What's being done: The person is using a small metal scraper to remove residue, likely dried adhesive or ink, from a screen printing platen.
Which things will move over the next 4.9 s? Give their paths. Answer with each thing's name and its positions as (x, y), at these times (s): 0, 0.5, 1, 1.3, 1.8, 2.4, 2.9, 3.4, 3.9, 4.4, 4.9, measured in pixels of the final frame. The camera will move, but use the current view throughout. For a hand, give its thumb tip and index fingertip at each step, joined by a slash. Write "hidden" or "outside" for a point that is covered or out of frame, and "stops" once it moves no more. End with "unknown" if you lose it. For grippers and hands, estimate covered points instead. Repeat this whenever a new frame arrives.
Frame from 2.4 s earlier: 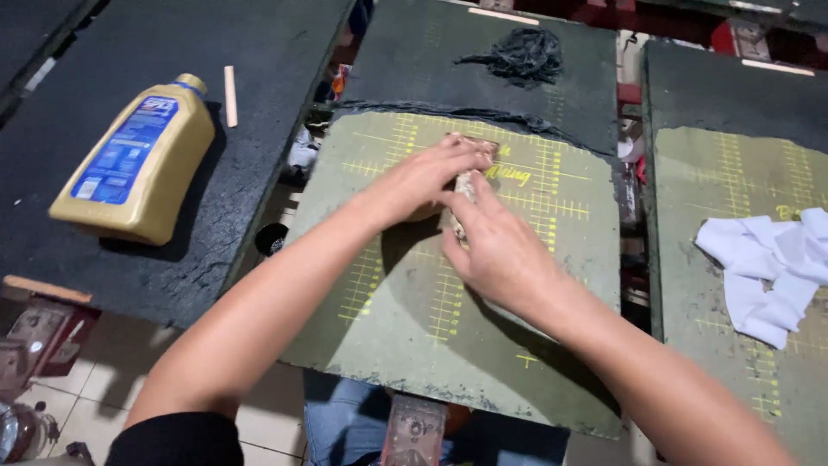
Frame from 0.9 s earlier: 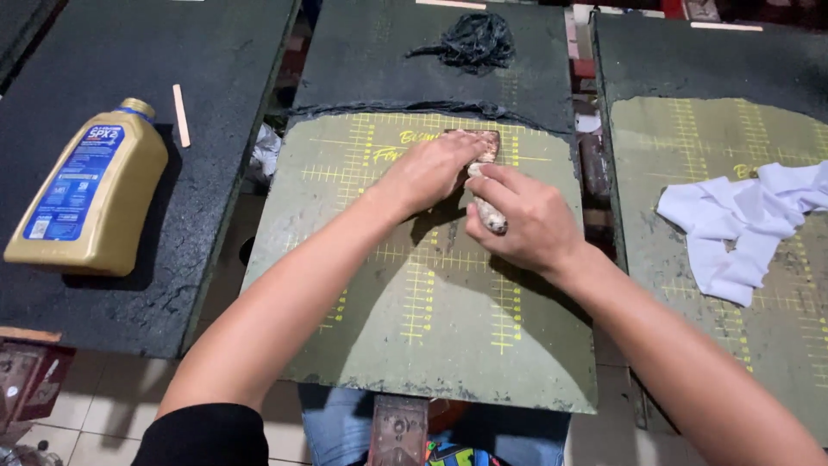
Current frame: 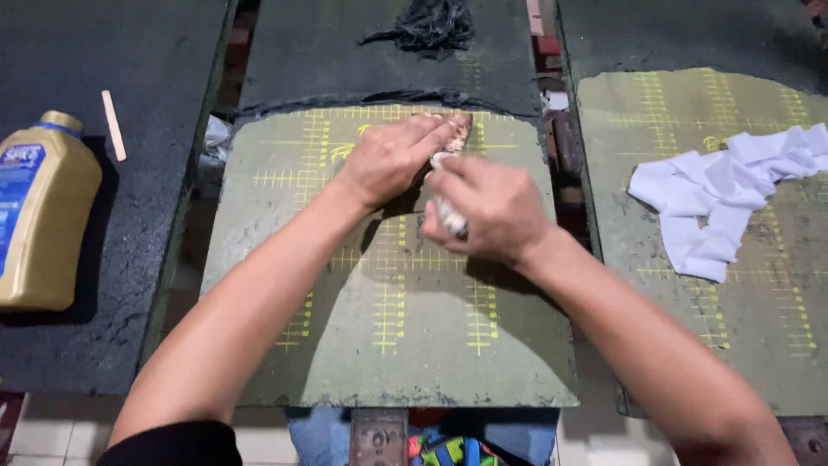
small metal scraper: (445, 166) (445, 150) (446, 166) (451, 156) (447, 158) (456, 157) (456, 158) (455, 158) (392, 180) (380, 153) (336, 167)
left hand: (434, 147)/(452, 127) (423, 140)/(446, 122) (431, 149)/(457, 133) (434, 147)/(461, 129) (435, 146)/(459, 126) (436, 152)/(457, 134) (442, 147)/(468, 132) (445, 142)/(475, 120) (375, 169)/(402, 144) (379, 140)/(399, 113) (324, 161)/(346, 143)
right hand: (432, 207)/(432, 185) (427, 182)/(429, 163) (429, 202)/(428, 180) (435, 189)/(437, 169) (428, 200)/(428, 180) (438, 182)/(440, 168) (436, 186)/(440, 171) (435, 184)/(440, 169) (376, 229)/(379, 205) (365, 172)/(366, 169) (316, 207)/(316, 191)

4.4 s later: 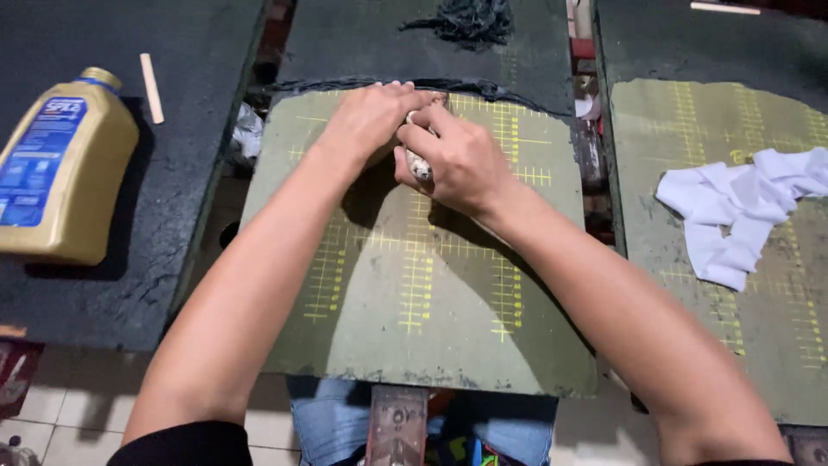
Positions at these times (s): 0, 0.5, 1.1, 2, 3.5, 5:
small metal scraper: (418, 131) (373, 141) (368, 125) (339, 131) (300, 134) (593, 151)
left hand: (414, 118)/(436, 93) (359, 134)/(382, 118) (357, 118)/(380, 97) (320, 120)/(345, 100) (291, 127)/(310, 99) (370, 110)/(367, 91)
right hand: (407, 147)/(408, 143) (354, 178)/(355, 162) (352, 157)/(352, 146) (325, 169)/(325, 154) (288, 183)/(289, 162) (605, 181)/(601, 153)

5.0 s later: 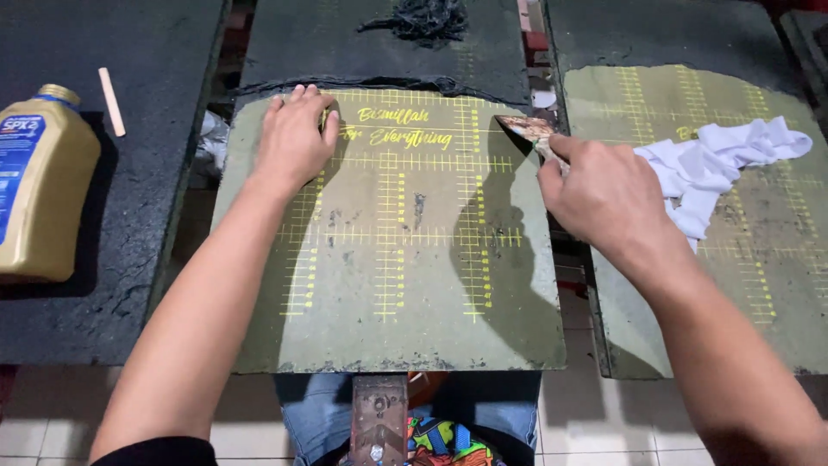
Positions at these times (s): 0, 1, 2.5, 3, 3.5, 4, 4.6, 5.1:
small metal scraper: (543, 140) (528, 132) (318, 120) (285, 103) (314, 141) (287, 114) (268, 112) (275, 120)
left hand: (336, 115)/(332, 98) (315, 114)/(308, 84) (308, 173)/(303, 156) (310, 175)/(308, 148) (304, 167)/(287, 115) (272, 185)/(270, 103) (269, 167)/(250, 99) (265, 178)/(248, 108)
right hand: (555, 167)/(552, 142) (534, 154)/(544, 150) (340, 131)/(356, 149) (289, 99)/(318, 108) (328, 161)/(347, 159) (294, 129)/(313, 128) (265, 122)/(291, 133) (278, 142)/(297, 139)

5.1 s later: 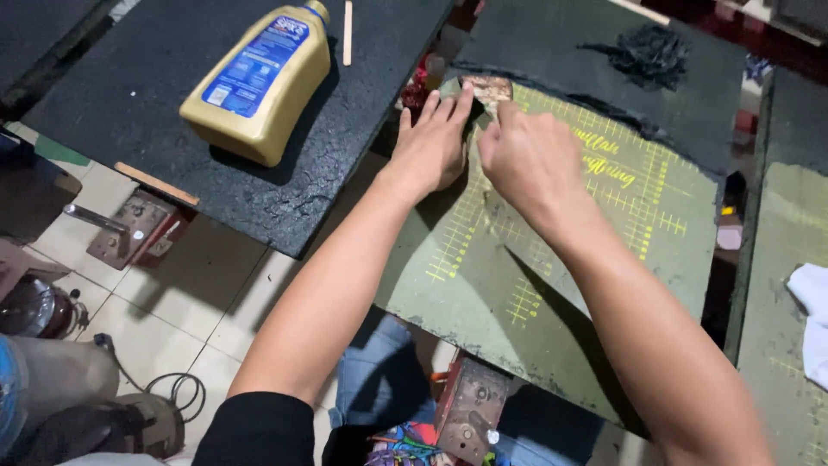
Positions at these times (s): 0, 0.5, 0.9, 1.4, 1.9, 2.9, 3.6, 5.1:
left hand: (450, 151)/(466, 85) (473, 151)/(477, 93) (467, 165)/(472, 98) (475, 155)/(477, 101) (482, 163)/(487, 95) (484, 168)/(482, 104) (486, 169)/(489, 103) (479, 169)/(470, 98)
right hand: (499, 126)/(507, 129) (489, 128)/(495, 128) (478, 140)/(489, 125) (482, 132)/(492, 125) (498, 139)/(505, 123) (520, 130)/(512, 111) (538, 127)/(530, 107) (507, 120)/(501, 104)

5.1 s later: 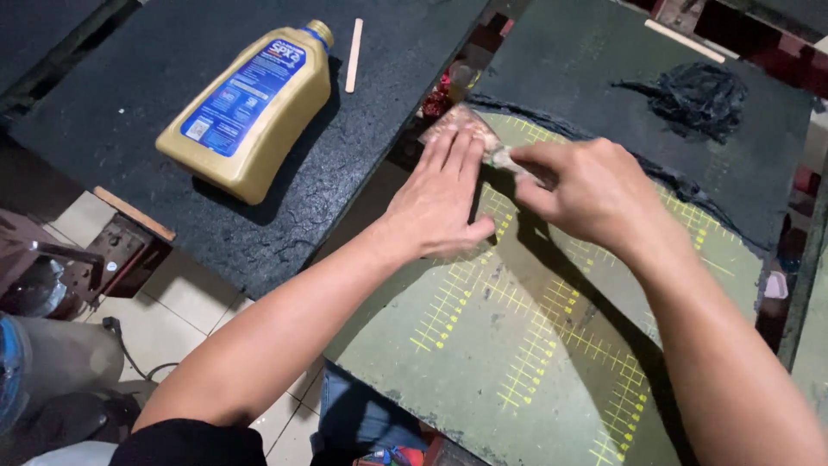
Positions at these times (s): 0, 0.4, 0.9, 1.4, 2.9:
small metal scraper: (493, 153) (509, 162) (503, 162) (513, 162) (542, 145)
left hand: (486, 224)/(482, 144) (492, 219)/(496, 147) (490, 217)/(493, 146) (493, 217)/(497, 141) (492, 208)/(514, 158)
right hand: (520, 180)/(516, 157) (550, 192)/(533, 162) (531, 186)/(522, 161) (543, 193)/(535, 161) (590, 180)/(597, 122)

